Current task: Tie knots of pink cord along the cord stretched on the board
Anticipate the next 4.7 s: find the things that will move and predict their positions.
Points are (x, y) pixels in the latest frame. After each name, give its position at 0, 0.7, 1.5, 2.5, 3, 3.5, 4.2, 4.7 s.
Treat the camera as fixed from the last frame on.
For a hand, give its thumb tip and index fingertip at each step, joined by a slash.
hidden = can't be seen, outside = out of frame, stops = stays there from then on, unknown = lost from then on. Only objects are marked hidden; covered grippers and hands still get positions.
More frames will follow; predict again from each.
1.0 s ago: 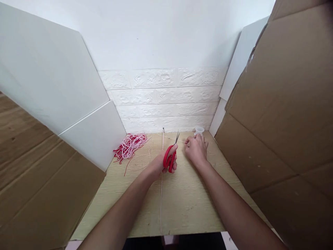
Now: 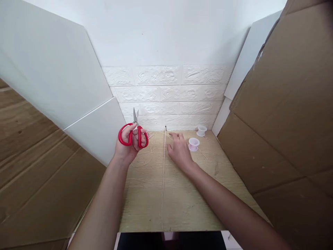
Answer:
red-handled scissors: (135, 132) (157, 150) (166, 160) (171, 160) (166, 156) (166, 157) (165, 156) (161, 149)
spool of pink cord: (194, 144) (194, 144) (190, 147) (190, 146) (192, 146) (194, 148) (196, 148) (195, 153)
length of pink cord: (158, 133) (175, 137) (150, 148) (152, 149) (152, 147) (152, 147) (152, 147) (186, 153)
left hand: (137, 125)/(144, 133) (164, 140)/(163, 157) (177, 150)/(169, 169) (180, 148)/(174, 168) (175, 146)/(170, 165) (174, 147)/(169, 164) (174, 146)/(168, 164) (166, 138)/(165, 154)
right hand: (172, 144)/(170, 134) (183, 145)/(180, 136) (190, 149)/(187, 146) (188, 149)/(185, 144) (192, 148)/(185, 141) (191, 144)/(189, 140) (194, 145)/(189, 142) (188, 151)/(189, 149)

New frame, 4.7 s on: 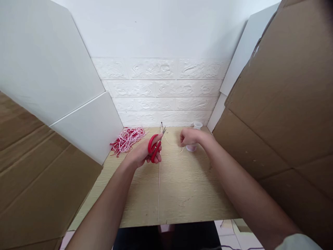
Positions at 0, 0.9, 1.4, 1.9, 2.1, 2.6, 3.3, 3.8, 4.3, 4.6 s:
red-handled scissors: (156, 145) (156, 152) (165, 159) (171, 159) (172, 160) (177, 161) (179, 162) stops
length of pink cord: (181, 149) (176, 138) stops
left hand: (162, 134)/(161, 151) (167, 142)/(161, 159) (177, 155)/(161, 166) (185, 152)/(171, 164) (186, 152)/(174, 165) (185, 155)/(178, 168) (184, 159)/(178, 171) (184, 165)/(178, 173) (182, 167)/(176, 176) (182, 167)/(176, 176)
right hand: (183, 146)/(184, 145) (181, 144)/(180, 143) (175, 140)/(179, 142) (174, 141)/(179, 143) (174, 142)/(178, 144) (174, 140)/(179, 142) stops

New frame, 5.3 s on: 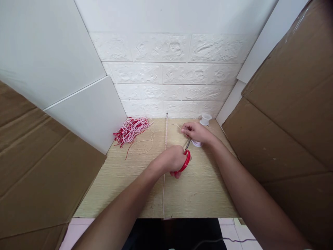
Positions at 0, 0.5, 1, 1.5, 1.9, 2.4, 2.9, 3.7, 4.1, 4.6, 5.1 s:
red-handled scissors: (186, 157) (186, 157) (186, 158) (164, 148) (161, 142) (160, 142) (166, 146) (167, 146) (167, 148) (169, 149) (178, 141)
spool of pink cord: (197, 143) (197, 143) (197, 143) (197, 143) (197, 143) (198, 138) (206, 128) (205, 112) (206, 111) (208, 112) (211, 112)
length of pink cord: (181, 129) (180, 129) (181, 129) (182, 129) (192, 116) (150, 131) stops
left hand: (189, 159)/(182, 173) (187, 163)/(182, 172) (186, 163)/(182, 173) (172, 151)/(167, 158) (168, 145)/(165, 152) (167, 144)/(165, 151) (173, 147)/(169, 154) (174, 149)/(170, 155) (174, 150)/(170, 156) (177, 151)/(172, 156) (182, 143)/(173, 151)
right hand: (182, 131)/(186, 135) (182, 131)/(186, 135) (181, 132)/(187, 135) (183, 130)/(190, 134) (198, 114)/(193, 121) (198, 143)/(190, 135) (207, 131)/(202, 127) (206, 115)/(203, 108) (201, 116)/(206, 106) (204, 113)/(212, 104) (185, 121)/(185, 129)

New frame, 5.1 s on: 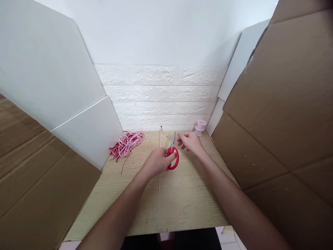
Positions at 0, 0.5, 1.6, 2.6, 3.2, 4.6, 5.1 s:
red-handled scissors: (172, 153) (184, 147) (198, 149) (206, 144) (206, 147) stops
length of pink cord: (146, 150) (146, 150) hidden hidden hidden (163, 149) (159, 152)
left hand: (176, 155)/(168, 163) (178, 149)/(172, 155) (161, 138)/(158, 146) (158, 140)/(156, 148) (153, 139)/(153, 146) (162, 150)/(164, 152) (151, 154)/(153, 156)
right hand: (178, 134)/(179, 141) (179, 138)/(179, 141) (185, 135)/(186, 138) (189, 138)/(188, 139) (190, 138)/(187, 135) (164, 149)/(166, 150) (166, 152)/(165, 152)

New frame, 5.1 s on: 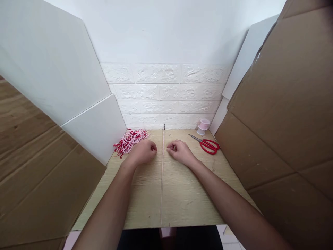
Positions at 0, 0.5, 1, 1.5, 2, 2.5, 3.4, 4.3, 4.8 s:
length of pink cord: (162, 149) (163, 154) (166, 151) (179, 142) (179, 139) (175, 141) (155, 139) (176, 145) (173, 146)
left hand: (154, 151)/(156, 153) (159, 154)/(161, 155) (159, 154)/(160, 155) (152, 152)/(154, 152) (154, 149)/(151, 153) (150, 132)/(147, 140) (150, 127)/(155, 121) (173, 156)/(180, 155) (172, 151)/(173, 153)
right hand: (169, 150)/(168, 150) (167, 155)/(167, 155) (174, 152)/(172, 149) (190, 135)/(189, 132) (210, 124)/(215, 124) (204, 125)/(203, 124) (162, 153)/(162, 150) (178, 137)/(180, 132) (178, 137)/(180, 132)

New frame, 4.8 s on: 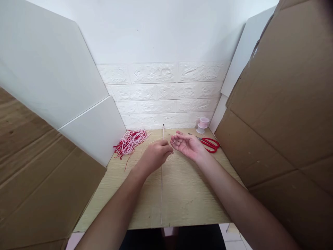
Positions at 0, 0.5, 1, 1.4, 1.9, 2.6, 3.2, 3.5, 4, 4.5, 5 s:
length of pink cord: (172, 146) (169, 159) (178, 143) (167, 150) (169, 150) (170, 146) (171, 141) (169, 143) (167, 144) (170, 139) (170, 143)
left hand: (171, 150)/(172, 153) (158, 132)/(161, 133) (139, 123)/(137, 128) (158, 136)/(155, 140) (167, 143)/(167, 148) (173, 150)/(178, 153) (171, 143)/(172, 144) (168, 141)/(170, 142) (164, 136)/(161, 135) (172, 146)/(170, 151) (169, 145)/(169, 141)
right hand: (176, 137)/(178, 132) (172, 141)/(172, 135) (192, 124)/(195, 121) (178, 133)/(180, 130) (174, 143)/(171, 136) (170, 144)/(168, 138) (174, 135)/(172, 134) (171, 144)/(170, 145) (171, 145)/(168, 134) (175, 139)/(174, 131) (173, 143)/(172, 134)

